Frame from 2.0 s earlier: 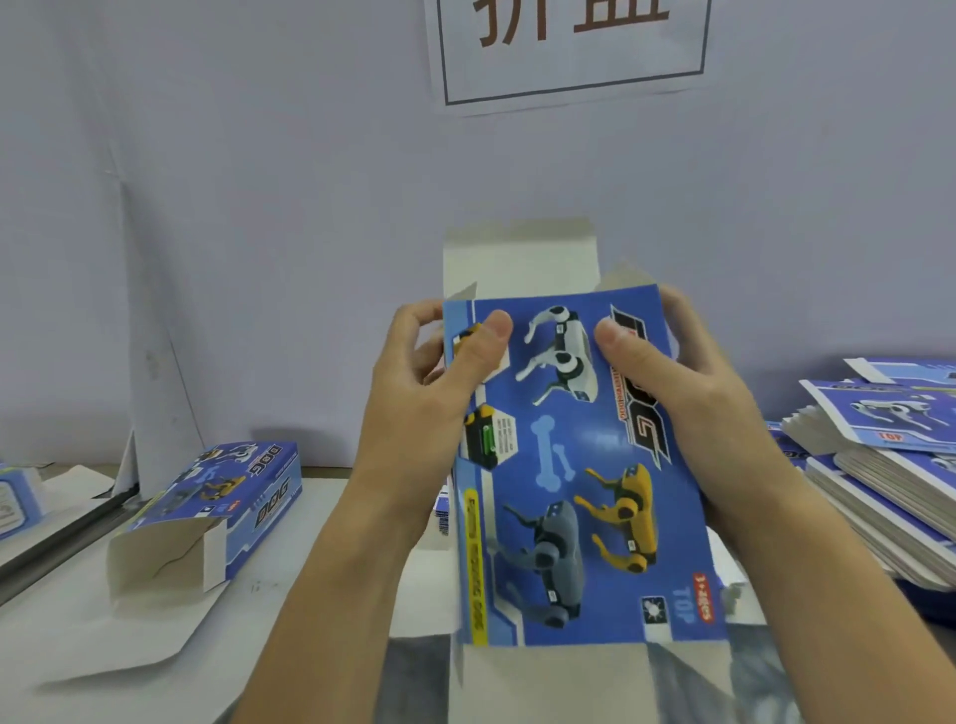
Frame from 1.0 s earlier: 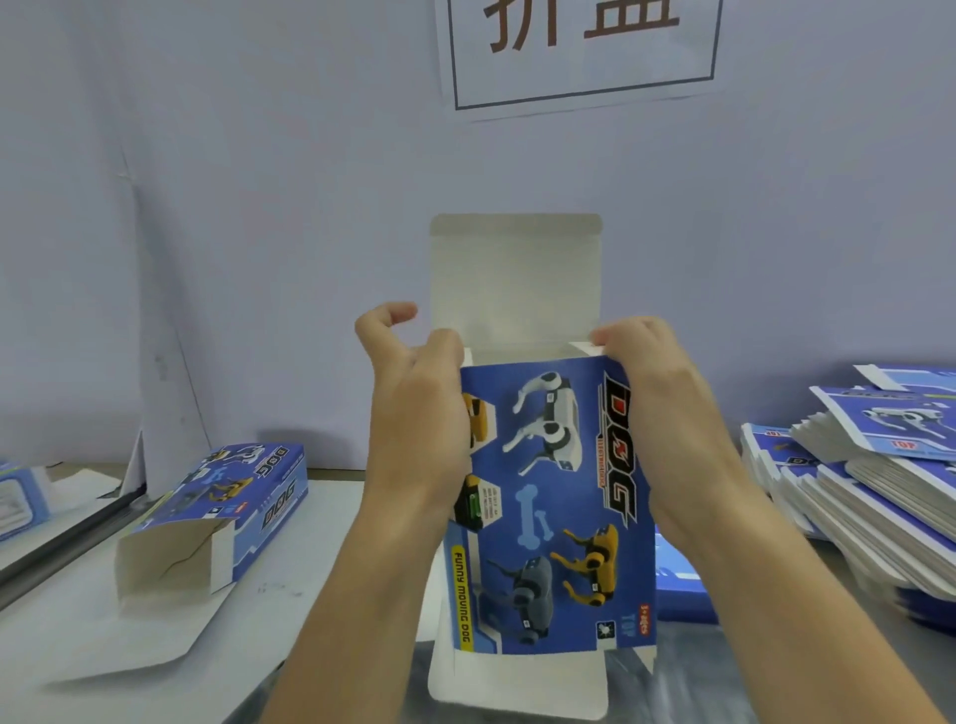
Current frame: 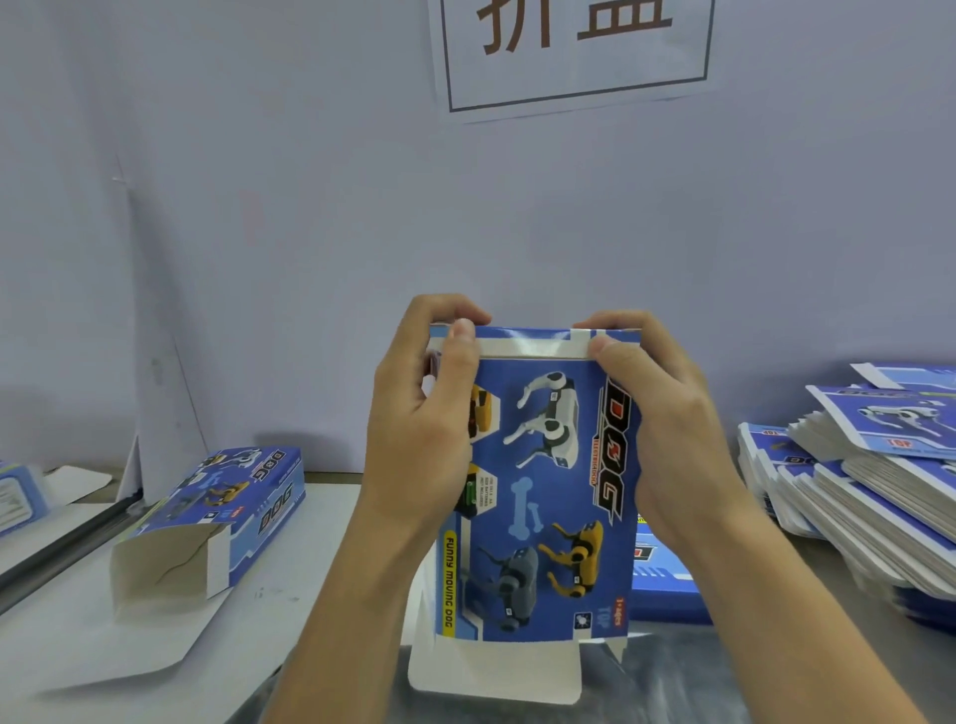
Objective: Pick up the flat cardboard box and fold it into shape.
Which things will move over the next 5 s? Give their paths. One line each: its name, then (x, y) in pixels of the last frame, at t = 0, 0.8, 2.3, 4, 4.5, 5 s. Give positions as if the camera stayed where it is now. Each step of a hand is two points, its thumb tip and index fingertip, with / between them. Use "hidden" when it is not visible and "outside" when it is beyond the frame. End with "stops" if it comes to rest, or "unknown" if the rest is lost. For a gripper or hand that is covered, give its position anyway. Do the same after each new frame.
blue robot dog cardboard box: (535, 485) (529, 494) (555, 426) (532, 545) (543, 540) (554, 607)
left hand: (463, 307)/(484, 318) (513, 366)/(509, 356) (441, 345)/(408, 341) (439, 364)/(478, 395) (456, 368)/(486, 394) (462, 425)/(461, 439)
right hand: (595, 341)/(580, 340) (591, 346)/(574, 350) (618, 379)/(601, 376) (610, 387)/(575, 416) (571, 389)/(583, 326) (585, 381)/(534, 406)

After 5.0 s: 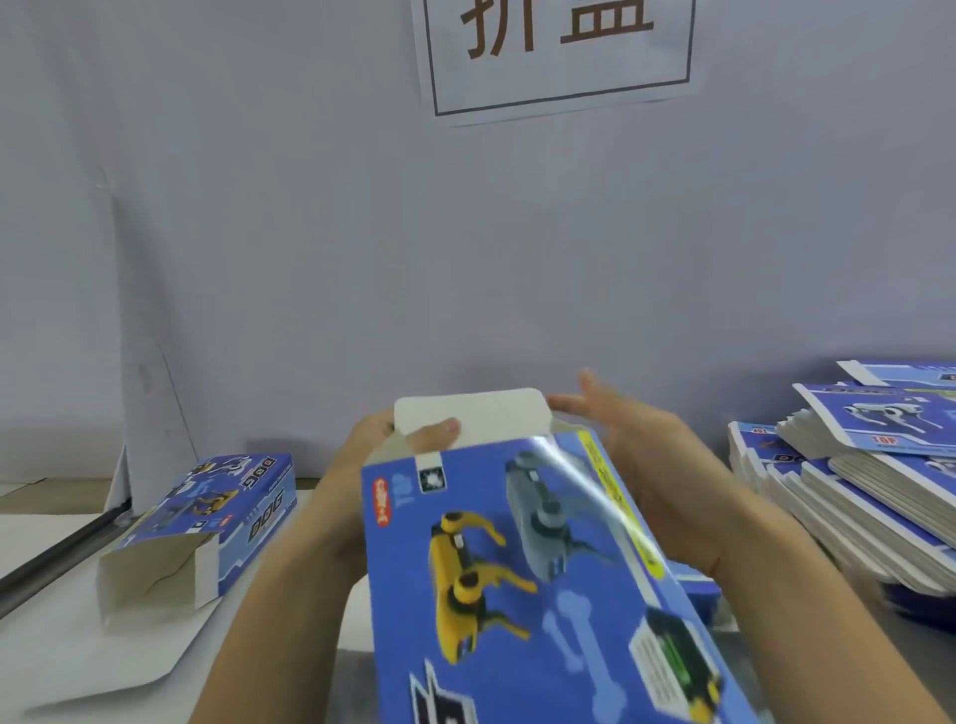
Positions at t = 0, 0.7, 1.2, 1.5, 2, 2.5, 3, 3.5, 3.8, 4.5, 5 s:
blue robot dog cardboard box: (538, 612) (543, 646) (548, 571) (622, 530) (47, 501) stops
blue robot dog cardboard box: (693, 579) (693, 579) (693, 579) (693, 579) (693, 579) (591, 516) (561, 381) (455, 357) (520, 377) (496, 424) (527, 423)
left hand: (450, 430)/(449, 443) (479, 420)/(483, 401) (512, 421)/(537, 434) (520, 590)/(543, 462) (422, 411)/(414, 389) (541, 546)/(533, 493) (384, 377)/(342, 369) (423, 333)/(387, 334) (506, 391)/(494, 398) (511, 393)/(515, 350) (566, 422)/(536, 362)
right hand: (571, 384)/(521, 409) (547, 427)/(537, 398) (662, 391)/(673, 363) (767, 420)/(785, 431) (544, 596)/(547, 506) (586, 586)/(563, 529) (645, 371)/(610, 374) (603, 349)/(648, 244) (542, 369)/(593, 265) (529, 386)/(522, 316) (517, 409)/(507, 409)

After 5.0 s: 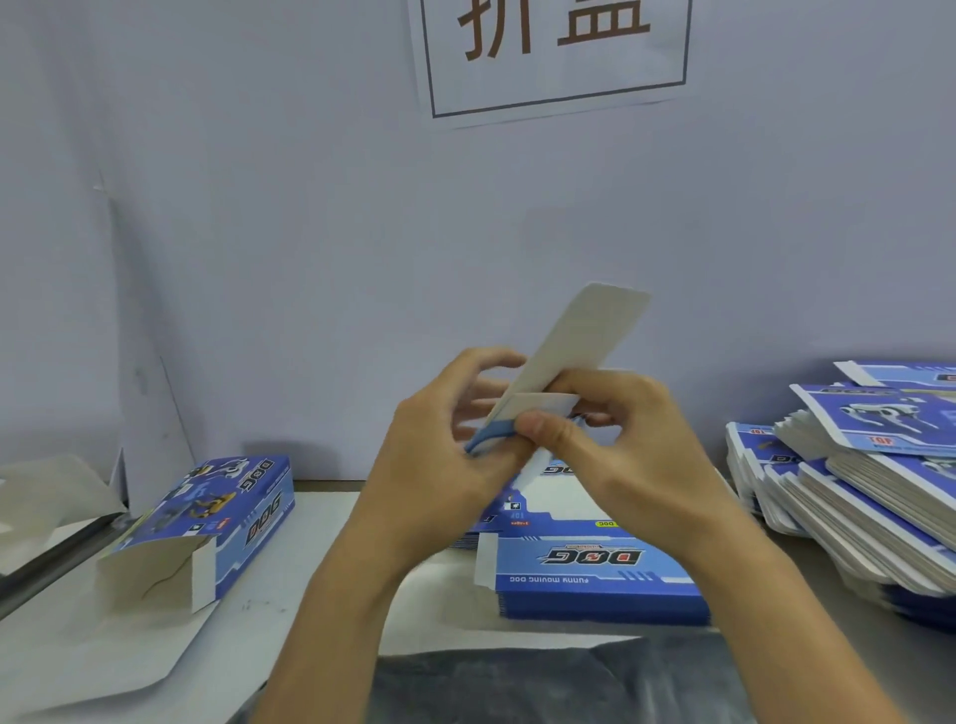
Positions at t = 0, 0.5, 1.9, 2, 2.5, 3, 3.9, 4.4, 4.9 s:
blue robot dog cardboard box: (523, 425) (519, 417) (542, 422) (538, 416) (490, 453) (519, 476) (540, 504) (538, 509) (524, 499)
left hand: (563, 424)/(533, 363) (572, 458)/(475, 311) (558, 367)/(510, 322) (556, 362)/(510, 320) (393, 297)/(389, 274) (445, 292)/(440, 278) (456, 360)/(455, 306) (449, 363)/(448, 299) (387, 344)/(433, 355)
right hand: (514, 411)/(504, 411) (573, 314)/(555, 357) (591, 353)/(605, 298) (593, 352)/(604, 296) (506, 393)/(533, 307) (553, 340)/(571, 254) (600, 354)/(586, 346) (593, 358)/(562, 315) (621, 341)/(558, 354)

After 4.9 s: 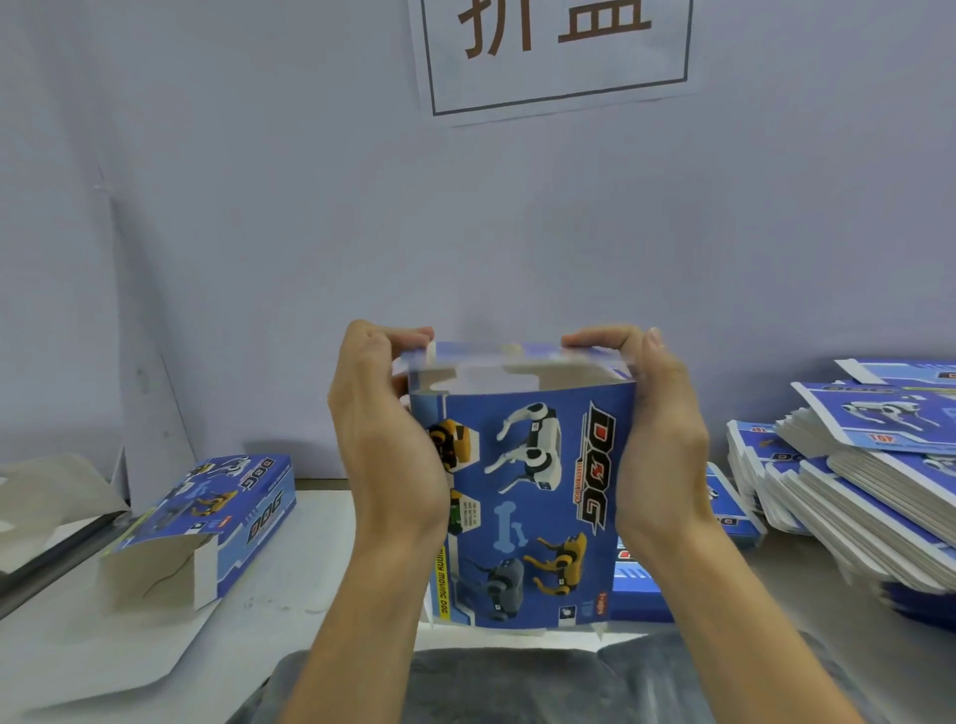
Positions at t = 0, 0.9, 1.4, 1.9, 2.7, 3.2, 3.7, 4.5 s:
blue robot dog cardboard box: (526, 496) (647, 431) (584, 581) (599, 642) (593, 588) (579, 457) (532, 445) (525, 500)
left hand: (388, 342)/(435, 353) (447, 360)/(491, 404) (461, 436)/(450, 438) (480, 440)/(487, 427) (431, 412)/(425, 398) (496, 324)/(489, 301) (557, 345)/(501, 276) (444, 357)/(412, 271)
right hand: (623, 338)/(559, 352) (722, 291)/(668, 320) (576, 383)/(551, 415) (545, 438)/(536, 434) (574, 363)/(533, 391) (647, 330)/(634, 308) (580, 334)/(586, 284) (585, 367)/(578, 301)

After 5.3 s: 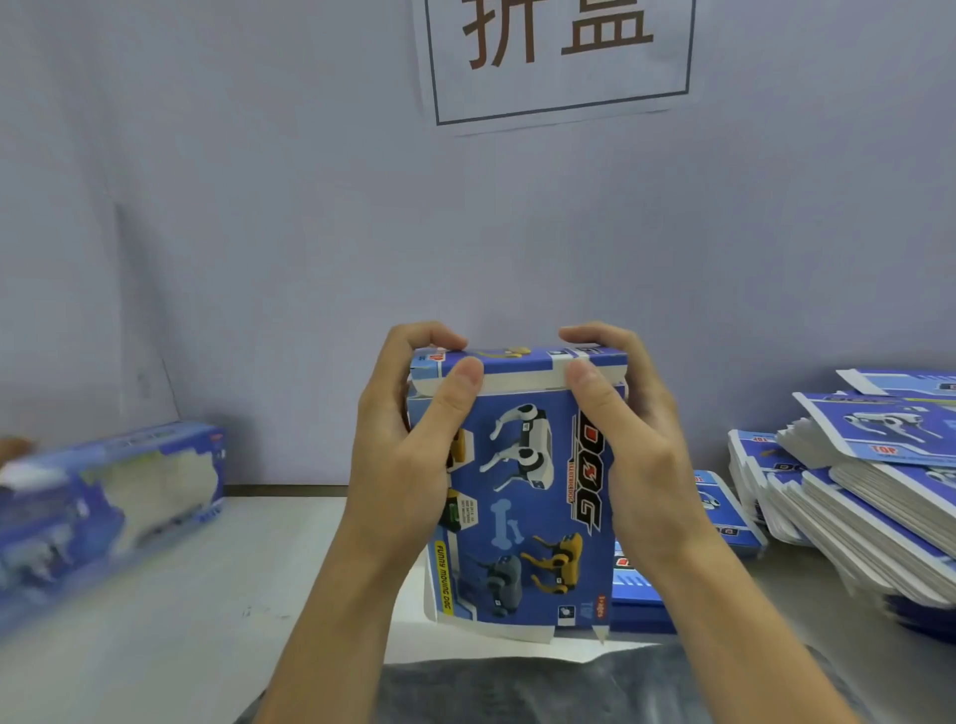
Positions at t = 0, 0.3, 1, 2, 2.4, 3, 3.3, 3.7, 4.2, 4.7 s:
blue robot dog cardboard box: (520, 500) (519, 501) (515, 499) (513, 499) (513, 500) (524, 500) (521, 498) (516, 502) (448, 401) (439, 374)
left hand: (465, 356)/(466, 346) (469, 381)/(473, 371) (445, 370)/(466, 371) (443, 376)/(461, 372) (511, 366)/(520, 349) (512, 369)/(562, 345) (540, 393)/(547, 333) (538, 394)/(555, 357) (370, 332)/(356, 315) (371, 407)/(396, 421)
right hand: (573, 365)/(564, 343) (564, 382)/(562, 365) (549, 369)/(556, 377) (565, 379)/(552, 356) (547, 387)/(550, 333) (550, 392)/(561, 330) (558, 386)/(564, 329) (554, 398)/(566, 327) (605, 329)/(614, 290) (510, 405)/(551, 363)

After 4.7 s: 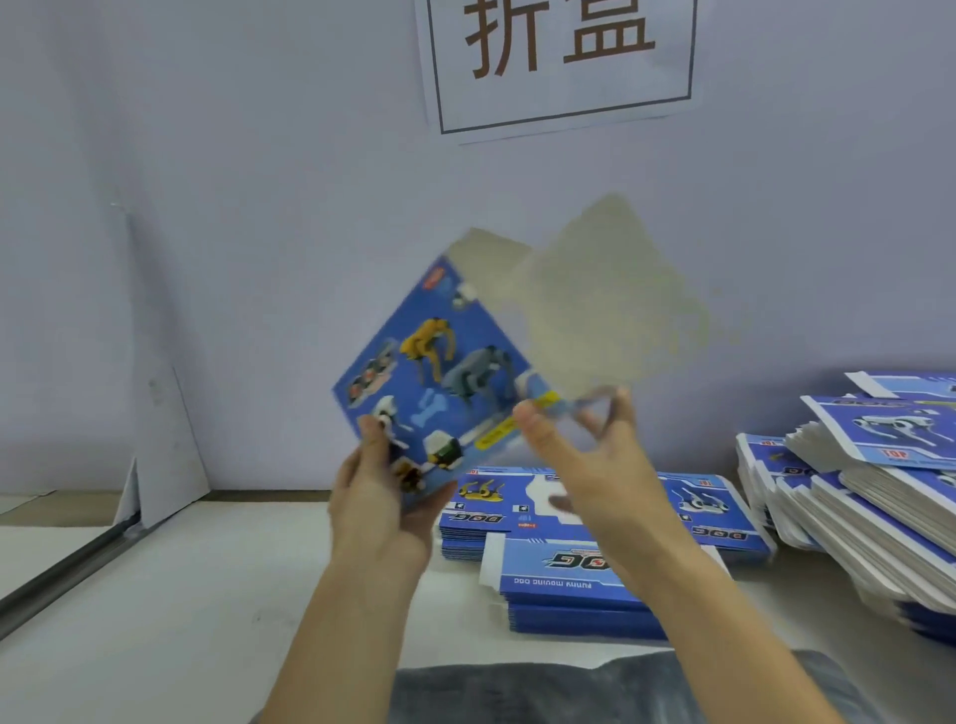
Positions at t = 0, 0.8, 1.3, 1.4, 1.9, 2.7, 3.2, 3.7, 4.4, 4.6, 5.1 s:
blue robot dog cardboard box: (445, 381) (429, 537) (468, 576) (474, 582) (485, 571) (487, 562) (357, 357) outside stops
blue robot dog cardboard box: (575, 531) (575, 531) (575, 531) (575, 531) (575, 531) (575, 531) (575, 531) (575, 531) (589, 520) (591, 521) (578, 489)
left hand: (378, 413)/(403, 427) (456, 370)/(457, 349) (455, 431)/(469, 408) (453, 435)/(447, 378) (477, 415)/(474, 428) (471, 408)/(468, 399) (354, 396)/(364, 396) (509, 507)/(496, 485) (453, 462)/(463, 467) (459, 462)/(464, 468) (420, 445)/(429, 437)
right hand: (516, 412)/(557, 368) (548, 406)/(584, 334) (566, 419)/(551, 415) (564, 421)/(568, 381) (555, 426)/(533, 439) (564, 413)/(546, 422) (753, 424)/(717, 404) (568, 590)/(559, 543) (590, 543)/(578, 553) (558, 606)/(549, 534) (590, 507)/(557, 500)

